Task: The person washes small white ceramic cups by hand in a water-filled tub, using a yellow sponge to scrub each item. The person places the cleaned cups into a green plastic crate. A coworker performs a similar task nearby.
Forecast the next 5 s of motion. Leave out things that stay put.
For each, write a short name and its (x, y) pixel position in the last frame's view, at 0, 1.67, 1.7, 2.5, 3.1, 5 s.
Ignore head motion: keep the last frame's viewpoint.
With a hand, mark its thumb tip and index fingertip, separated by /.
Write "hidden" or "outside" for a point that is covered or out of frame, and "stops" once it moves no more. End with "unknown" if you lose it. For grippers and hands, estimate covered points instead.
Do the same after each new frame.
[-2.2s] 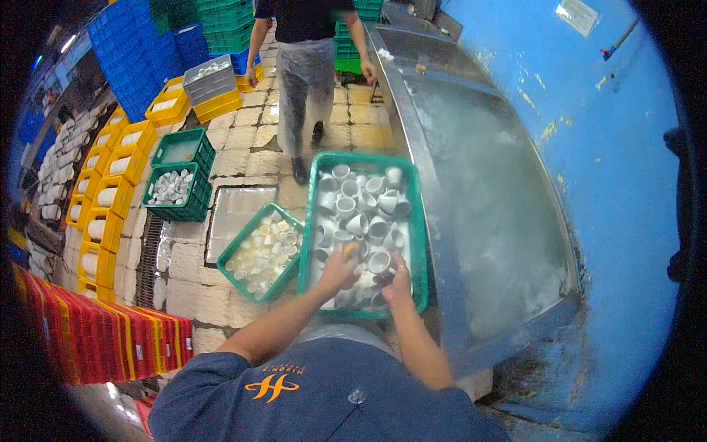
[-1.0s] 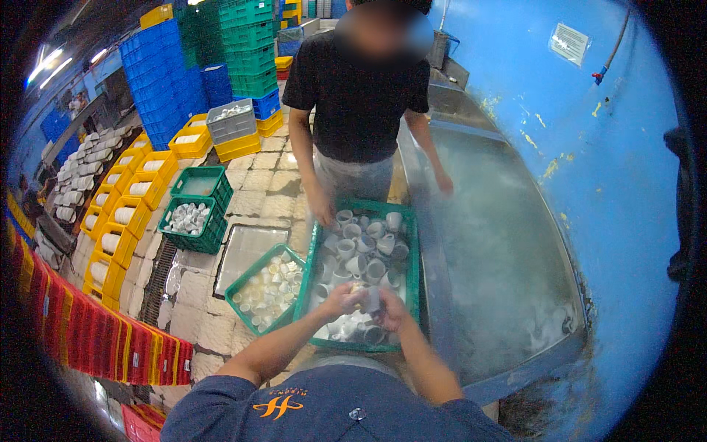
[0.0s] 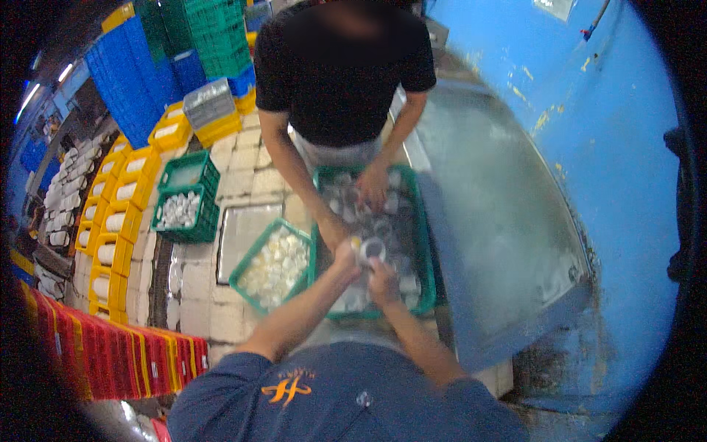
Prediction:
yellow sponge: (356, 243) hidden hidden (357, 260) (405, 250) (345, 298)
white ceramic cup: (373, 251) (354, 272) (353, 274) (379, 275) (401, 249) (506, 293)
left hand: (356, 237)/(365, 238) (346, 280)/(332, 264) (345, 281)/(331, 268) (358, 270)/(353, 264) (407, 267)/(406, 250) (341, 280)/(348, 278)
right hand: (371, 272)/(370, 260) (368, 284)/(366, 275) (365, 283)/(363, 274) (391, 276)/(389, 262) (407, 237)/(399, 234) (497, 299)/(508, 294)

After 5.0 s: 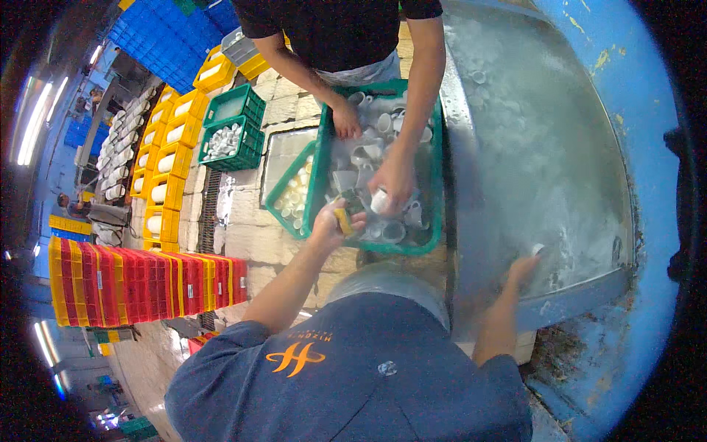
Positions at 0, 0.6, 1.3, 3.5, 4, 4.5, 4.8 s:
yellow sponge: (344, 220) (351, 205) hidden hidden (369, 171) hidden hidden
white ceramic cup: hidden hidden (406, 202) (391, 201) (390, 172) (521, 238) hidden
left hand: (340, 201)/(350, 199) (362, 208)/(358, 197) (350, 228)/(355, 217) (361, 223)/(360, 219) (377, 155)/(389, 156) (357, 222)/(349, 221) (362, 226)/(355, 224)
right hand: (526, 255)/(539, 253) (479, 234)/(486, 225) (423, 194)/(411, 192) (393, 217)/(392, 204) (392, 195)/(391, 187) (513, 238)/(523, 237) (517, 254)/(521, 254)

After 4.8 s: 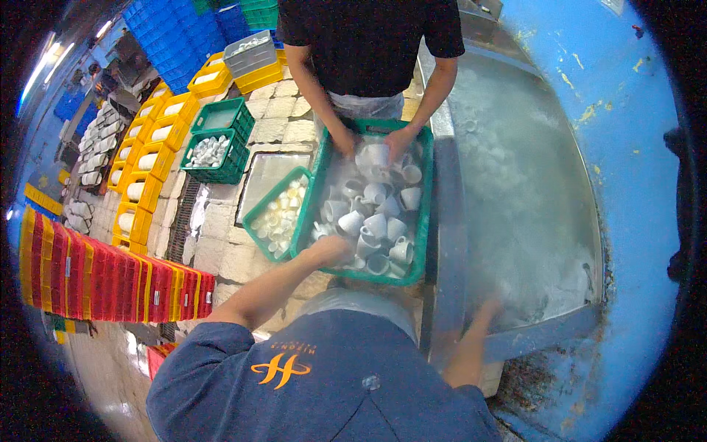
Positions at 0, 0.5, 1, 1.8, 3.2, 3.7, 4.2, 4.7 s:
yellow sponge: hidden hidden (328, 249) hidden hidden hidden (348, 242) (333, 238)
white ceramic cup: hidden hidden hidden (386, 236) (377, 202) (417, 203) (508, 278) (509, 279)
left hand: (349, 257)/(342, 255) (342, 261)/(349, 254) (335, 253)/(351, 243) (339, 263)/(339, 260) (369, 202)/(371, 191) (410, 214)/(405, 212) (347, 251)/(345, 237) (341, 226)/(340, 227)
right hand: (492, 292)/(495, 293) (412, 249)/(410, 245) (340, 255)/(344, 235) (410, 224)/(395, 226) (376, 224)/(374, 215) (413, 224)/(413, 216) (504, 282)/(513, 279) (483, 268)/(492, 265)

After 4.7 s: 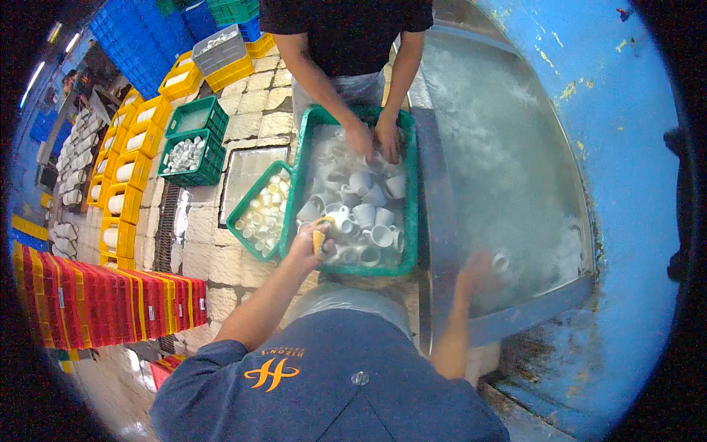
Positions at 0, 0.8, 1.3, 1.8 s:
yellow sponge: (319, 238) (357, 236) (384, 234) hidden
white ceramic cup: (382, 235) (384, 234) (384, 207) (366, 217)
left hand: (327, 225)/(325, 225) (340, 248)/(340, 244) (387, 228)/(385, 217) (371, 223)/(370, 219)
right hand: (474, 253)/(482, 248) (401, 226)/(393, 222) (395, 198)/(388, 194) (376, 202)/(369, 202)

